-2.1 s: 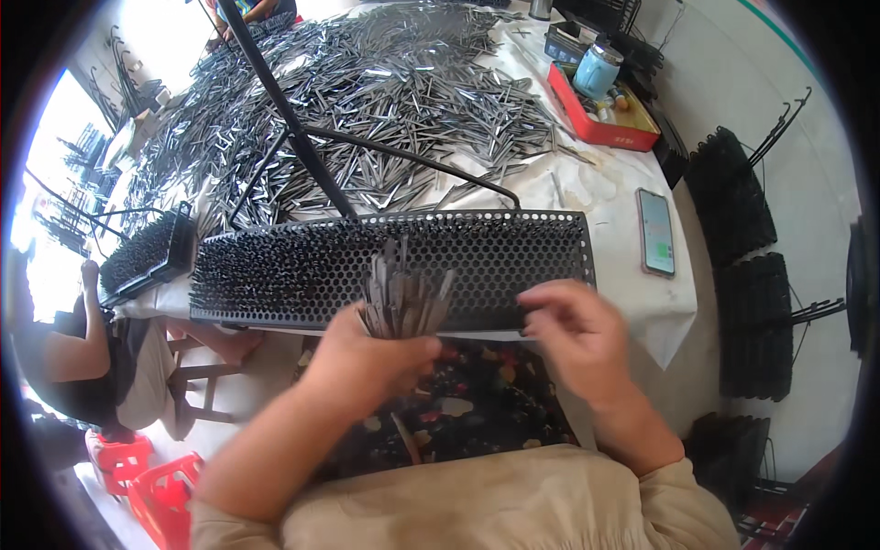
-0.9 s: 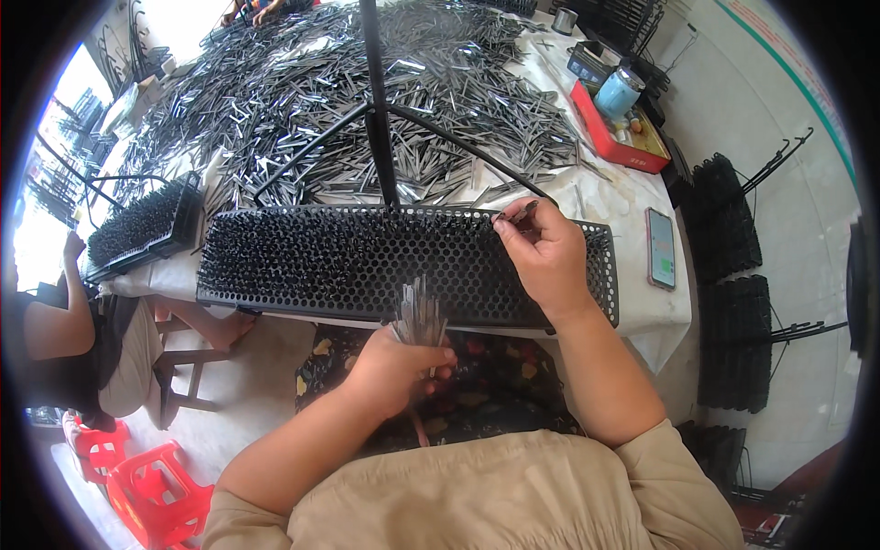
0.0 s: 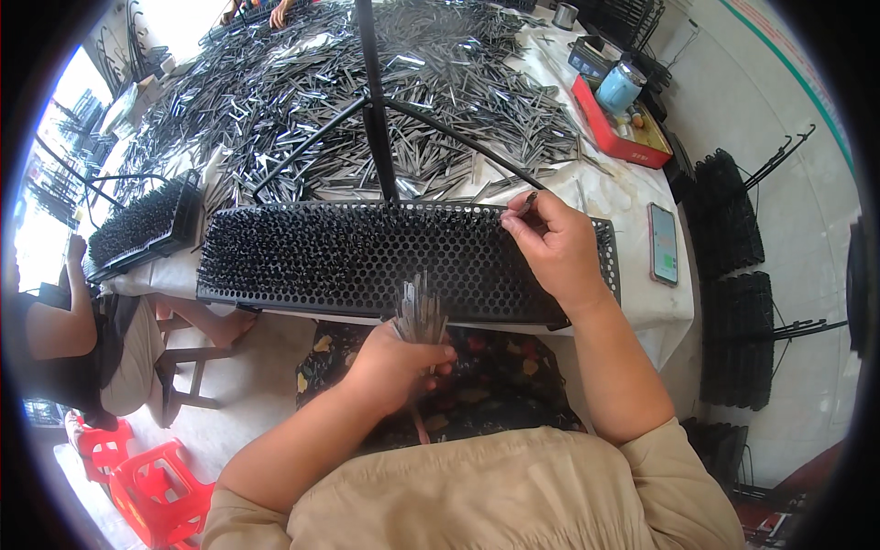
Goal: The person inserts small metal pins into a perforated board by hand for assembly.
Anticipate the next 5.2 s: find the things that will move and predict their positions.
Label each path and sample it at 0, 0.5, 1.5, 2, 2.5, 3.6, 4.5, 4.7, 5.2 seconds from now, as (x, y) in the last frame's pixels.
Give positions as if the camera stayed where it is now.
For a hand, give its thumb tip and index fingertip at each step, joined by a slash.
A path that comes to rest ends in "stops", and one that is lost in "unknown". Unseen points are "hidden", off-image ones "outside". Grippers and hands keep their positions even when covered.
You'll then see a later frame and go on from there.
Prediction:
bundle of metal pins: (421, 313) (423, 312) (452, 270) (442, 290) (431, 299) hidden (416, 350) stops
small bunch of metal pins: (525, 206) (540, 203) hidden hidden hidden (506, 219) (514, 236) (521, 237) hidden
left hand: (450, 353)/(445, 339) (453, 354)/(448, 339) (466, 336)/(473, 313) (456, 330)/(461, 316) (449, 338)/(456, 333) unknown
right hand: (511, 221)/(515, 211) (533, 214)/(549, 157) (507, 225)/(522, 216) (503, 225)/(524, 207) (497, 227)/(516, 211) (506, 222)/(509, 217) (526, 239)/(525, 234) (527, 238)/(528, 231) (528, 227)/(523, 228)

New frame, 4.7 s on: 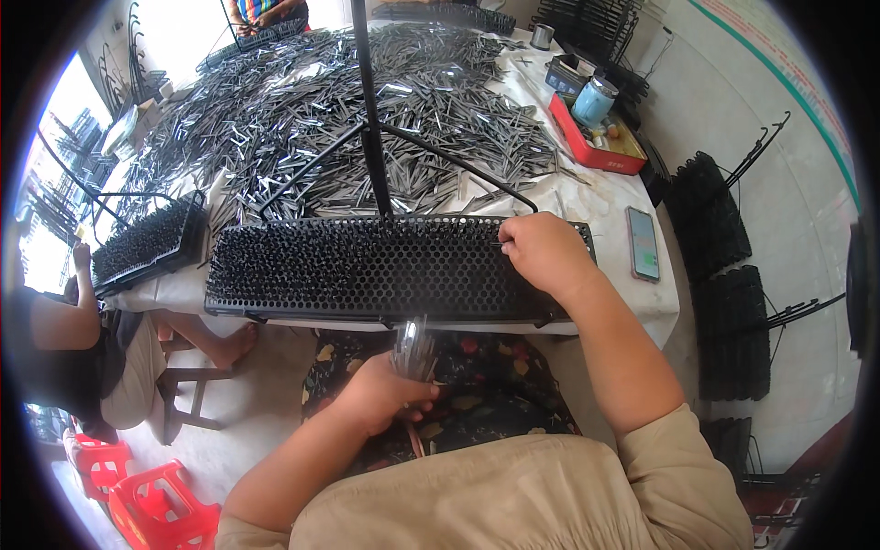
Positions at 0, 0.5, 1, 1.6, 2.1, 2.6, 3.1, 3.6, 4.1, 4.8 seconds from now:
right hand: (509, 244)/(510, 238) (508, 234)/(504, 235) (513, 226)/(506, 228) (515, 224)/(504, 226) (505, 227)/(500, 222) (502, 236)/(497, 229) (499, 236)/(496, 225) (503, 232)/(498, 226) (502, 229)/(498, 223) (504, 236)/(500, 230)

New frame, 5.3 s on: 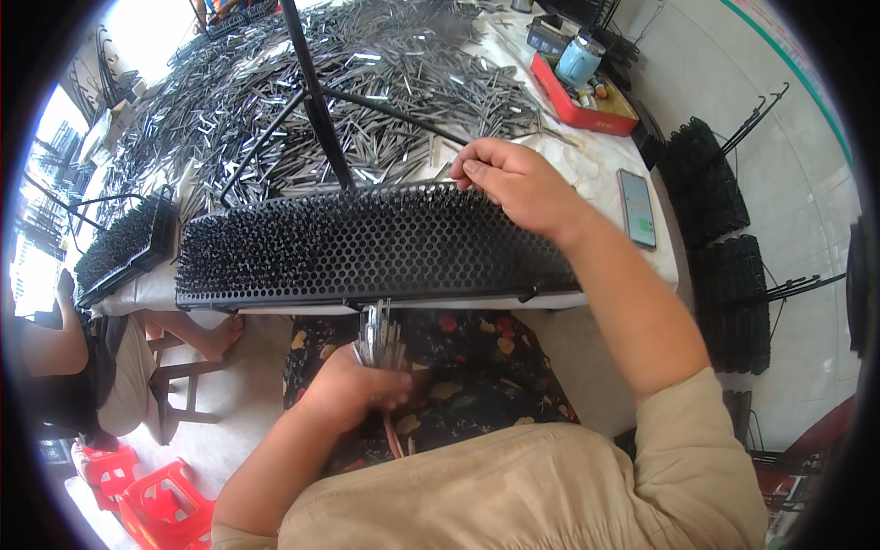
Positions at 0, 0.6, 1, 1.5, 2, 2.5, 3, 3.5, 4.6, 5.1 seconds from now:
bundle of metal pins: (381, 342) (387, 343) (387, 342) (384, 331) (387, 337) (404, 343) (406, 346) (402, 343) (409, 351) (415, 353)
thin metal pin: hidden hidden hidden hidden (403, 307) (449, 299) (506, 201) (499, 202) hidden hidden
thin metal pin: hidden hidden hidden hidden hidden hidden hidden hidden (444, 311) (534, 193)
left hand: (406, 381)/(402, 366) (413, 380)/(411, 366) (414, 381)/(410, 366) (425, 362)/(420, 342) (422, 363)/(421, 339) (430, 376)/(428, 361) (433, 376)/(425, 365) (430, 376)/(426, 365) (436, 382)/(434, 366) (437, 385)/(436, 368)
right hand: (461, 176)/(457, 184) (476, 171)/(460, 181) (472, 177)/(454, 183) (416, 349)/(406, 326) (422, 335)/(412, 315) (456, 292)/(458, 277) (519, 197)/(526, 190) (508, 206)/(512, 197) (456, 288)/(455, 276) (527, 195)/(544, 186)

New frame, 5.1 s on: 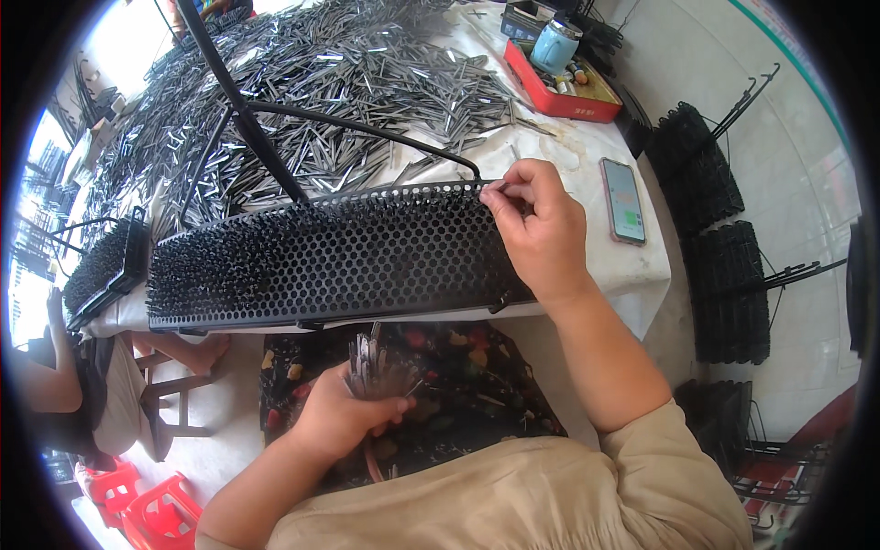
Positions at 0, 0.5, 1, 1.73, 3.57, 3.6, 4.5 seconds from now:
bundle of metal pins: (378, 370) (394, 357) (391, 321) (367, 344) (383, 338) stops
left hand: (402, 404)/(401, 385) (419, 400)/(413, 383) (421, 374)/(423, 340) (396, 410)/(408, 383) (418, 376)/(417, 358) (414, 375)/(413, 356) (411, 369)/(415, 355)
right hand: (490, 191)/(508, 180) (463, 205)/(465, 197) (395, 325)/(391, 331) (376, 333)/(367, 331) (496, 198)/(492, 185) (498, 198)/(494, 183) (496, 203)/(487, 182)

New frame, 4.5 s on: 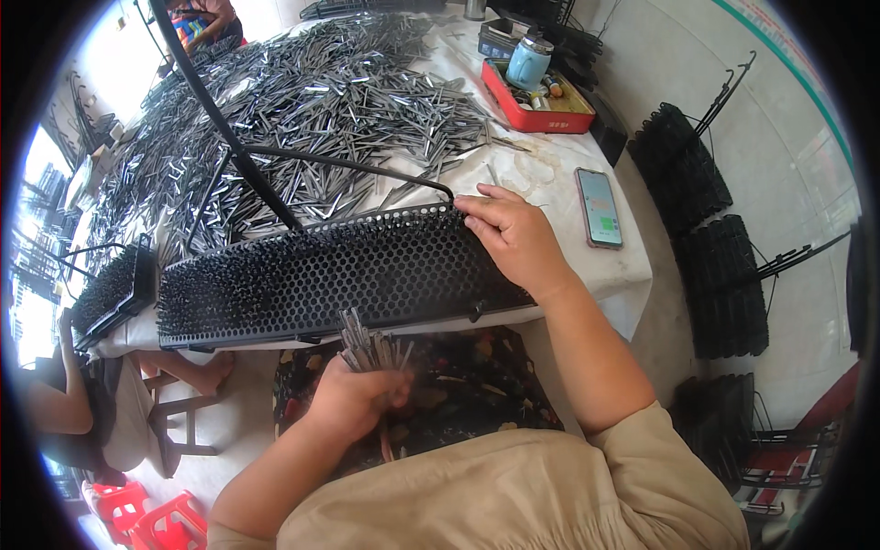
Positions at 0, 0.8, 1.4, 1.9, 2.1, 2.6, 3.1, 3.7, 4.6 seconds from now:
thin metal pin: hidden hidden (398, 331) (405, 322) (472, 237) (487, 206) (489, 206) hidden hidden
right hand: (469, 223)/(460, 204) (399, 362)/(392, 350) (401, 341)/(393, 316) (409, 326)/(404, 302) (478, 232)/(479, 214) (488, 213)/(489, 194) stops

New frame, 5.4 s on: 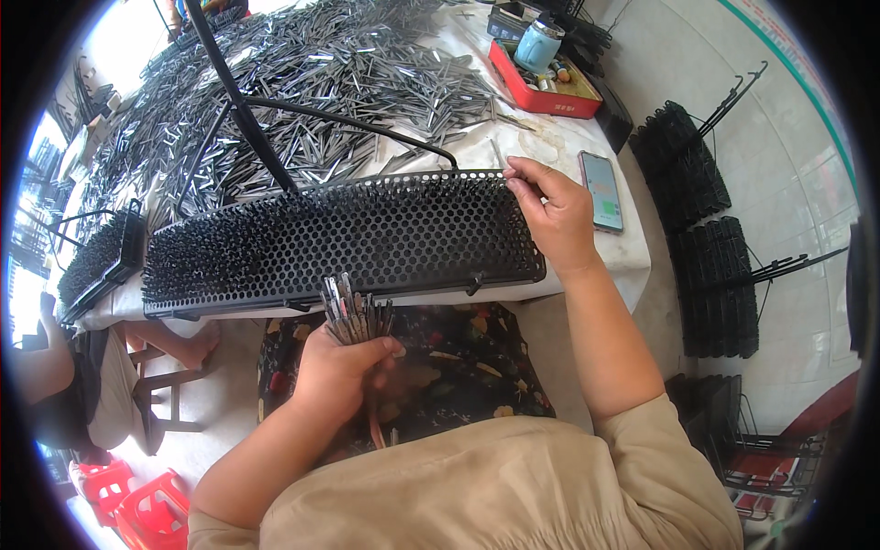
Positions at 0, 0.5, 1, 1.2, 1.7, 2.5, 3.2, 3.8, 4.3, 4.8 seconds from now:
bundle of metal pins: (356, 315) (360, 313) (355, 320) (357, 317) (350, 311) (350, 315) (381, 293) (382, 269) hidden hidden
thin metal pin: hidden hidden hidden (408, 299) (544, 183) (523, 178) hidden hidden hidden hidden
left hand: (389, 341)/(387, 338) (390, 345)/(390, 340) (395, 348)/(398, 335) (393, 344)/(394, 331) (390, 336)/(385, 326) (389, 341)/(384, 331) (416, 337)/(409, 332) (413, 318)/(415, 294) (377, 349)/(381, 347) (386, 344)/(393, 338)
right hand: (514, 183)/(512, 161) (503, 194)/(495, 175) (390, 334)/(382, 321) (398, 310)/(393, 297) (541, 181)/(549, 158) (526, 186)/(527, 164) (537, 189)/(534, 177) (378, 261)/(367, 252) (297, 347)/(285, 343) (288, 358)/(274, 342)

